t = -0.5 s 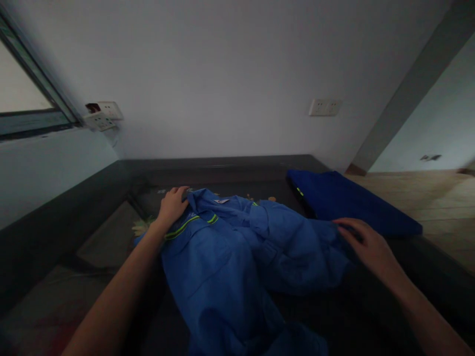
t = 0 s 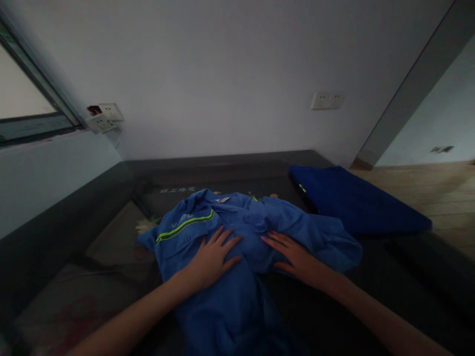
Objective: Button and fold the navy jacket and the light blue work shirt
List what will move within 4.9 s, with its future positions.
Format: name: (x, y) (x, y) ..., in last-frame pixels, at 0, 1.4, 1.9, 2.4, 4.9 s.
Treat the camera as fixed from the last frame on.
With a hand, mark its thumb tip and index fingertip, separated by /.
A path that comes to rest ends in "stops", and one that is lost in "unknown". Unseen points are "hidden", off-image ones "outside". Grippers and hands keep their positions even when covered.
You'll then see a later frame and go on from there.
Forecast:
light blue work shirt: (239, 247) (239, 225) (239, 250) (238, 255) (238, 264)
left hand: (239, 259)/(243, 239) (167, 264)/(180, 241) (113, 266)/(124, 252) (150, 279)/(154, 244) outside/(237, 346)
right hand: (272, 266)/(261, 239) (340, 253)/(324, 244) (385, 277)/(373, 268) (330, 303)/(317, 275) (312, 234)/(313, 213)

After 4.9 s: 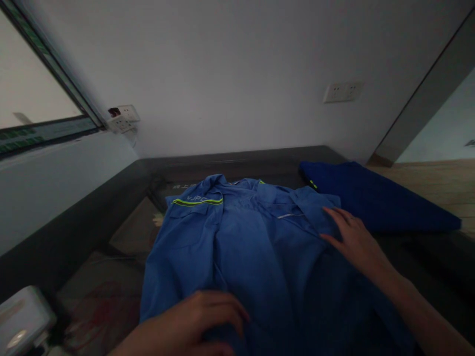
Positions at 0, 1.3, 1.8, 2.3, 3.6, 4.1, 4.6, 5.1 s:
light blue work shirt: (249, 255) (238, 253) (239, 253) (231, 253) (236, 246) (244, 248) (246, 254) (249, 261)
left hand: (237, 335)/(249, 328) (247, 212)/(253, 206) (188, 204)/(192, 198) (180, 201)/(180, 200) (157, 207)/(158, 197) (161, 218)/(158, 208) outside/(136, 342) outside/(149, 339)

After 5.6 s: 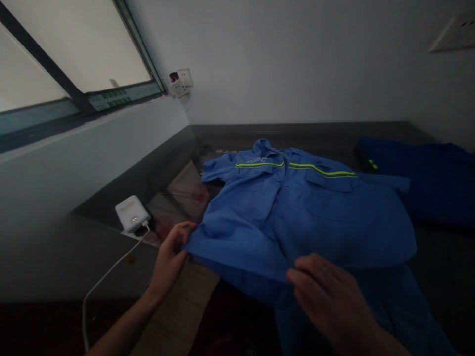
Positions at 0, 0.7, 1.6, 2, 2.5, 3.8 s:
light blue work shirt: (289, 213) (281, 224) (285, 226) (278, 221) (278, 221) (279, 217)
left hand: (195, 243)/(187, 245) (166, 285)/(178, 272) (300, 323)/(352, 355) outside (278, 227)/(268, 222) (286, 254)/(285, 227)
right hand: (300, 280)/(278, 276) outside/(433, 339) outside/(474, 355) outside/(446, 336) (294, 188)/(292, 187) (284, 165)/(286, 157)

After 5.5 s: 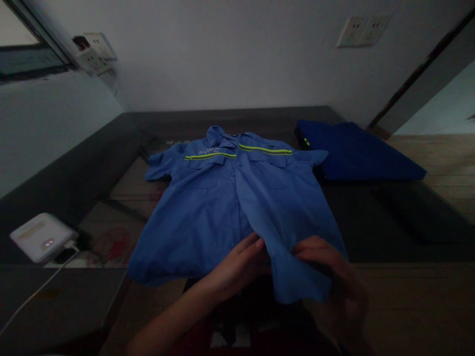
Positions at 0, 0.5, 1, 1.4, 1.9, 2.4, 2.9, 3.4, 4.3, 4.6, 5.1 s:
light blue work shirt: (237, 203) (236, 205) (233, 206) (236, 202) (236, 202) (235, 188) (234, 187) (236, 188) (235, 189) (234, 192) (227, 190)
left hand: (265, 239)/(278, 233) (236, 281)/(236, 241) (218, 300)/(234, 269) (203, 197)/(207, 185) (203, 185)/(206, 175) (212, 127)/(211, 122) (220, 133)/(219, 132) (222, 126)/(219, 124) (168, 147)/(168, 149) (165, 150)/(162, 153) (150, 146)/(150, 150)
right hand: (306, 270)/(299, 262) (294, 326)/(283, 299) (263, 231)/(259, 233) (275, 191)/(276, 177) (273, 173)/(270, 171) (253, 128)/(251, 128) (252, 131)/(252, 128) (257, 124)/(255, 123) (263, 131)/(265, 131) (258, 136)/(259, 133) (249, 129)/(251, 128)

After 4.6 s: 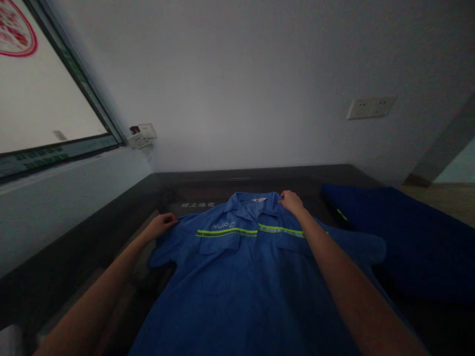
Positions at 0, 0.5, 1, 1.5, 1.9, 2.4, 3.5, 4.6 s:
light blue work shirt: (254, 279) (244, 273) (247, 280) (251, 280) (250, 278) hidden (253, 282) (249, 273)
left hand: (178, 221)/(175, 224) (164, 215)/(164, 218) (224, 213)/(228, 208) (261, 227)/(261, 217) (261, 227)/(261, 216) (261, 227)/(261, 216) (260, 224)/(260, 212) (209, 204)/(209, 202)
right hand: (279, 202)/(280, 199) (268, 195)/(271, 193) (344, 228)/(354, 229) (354, 206)/(355, 203) (386, 235)/(383, 225) unknown

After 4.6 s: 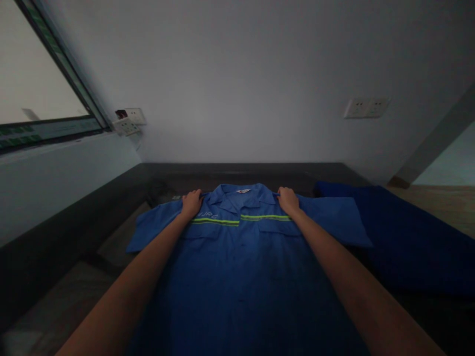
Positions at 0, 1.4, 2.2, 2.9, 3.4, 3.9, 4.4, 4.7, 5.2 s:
light blue work shirt: (241, 267) (240, 275) (239, 256) (239, 264) stops
left hand: (203, 197)/(203, 195) (235, 226)/(239, 214) (238, 211)/(237, 208) (239, 210)/(239, 207) stops
right hand: (279, 196)/(278, 194) (239, 228)/(241, 224) (246, 212)/(248, 208) (247, 207)/(245, 206) (245, 207)/(243, 206) (244, 207)/(242, 206) (245, 207)/(243, 206) (249, 207)/(243, 204) (247, 209)/(244, 208)

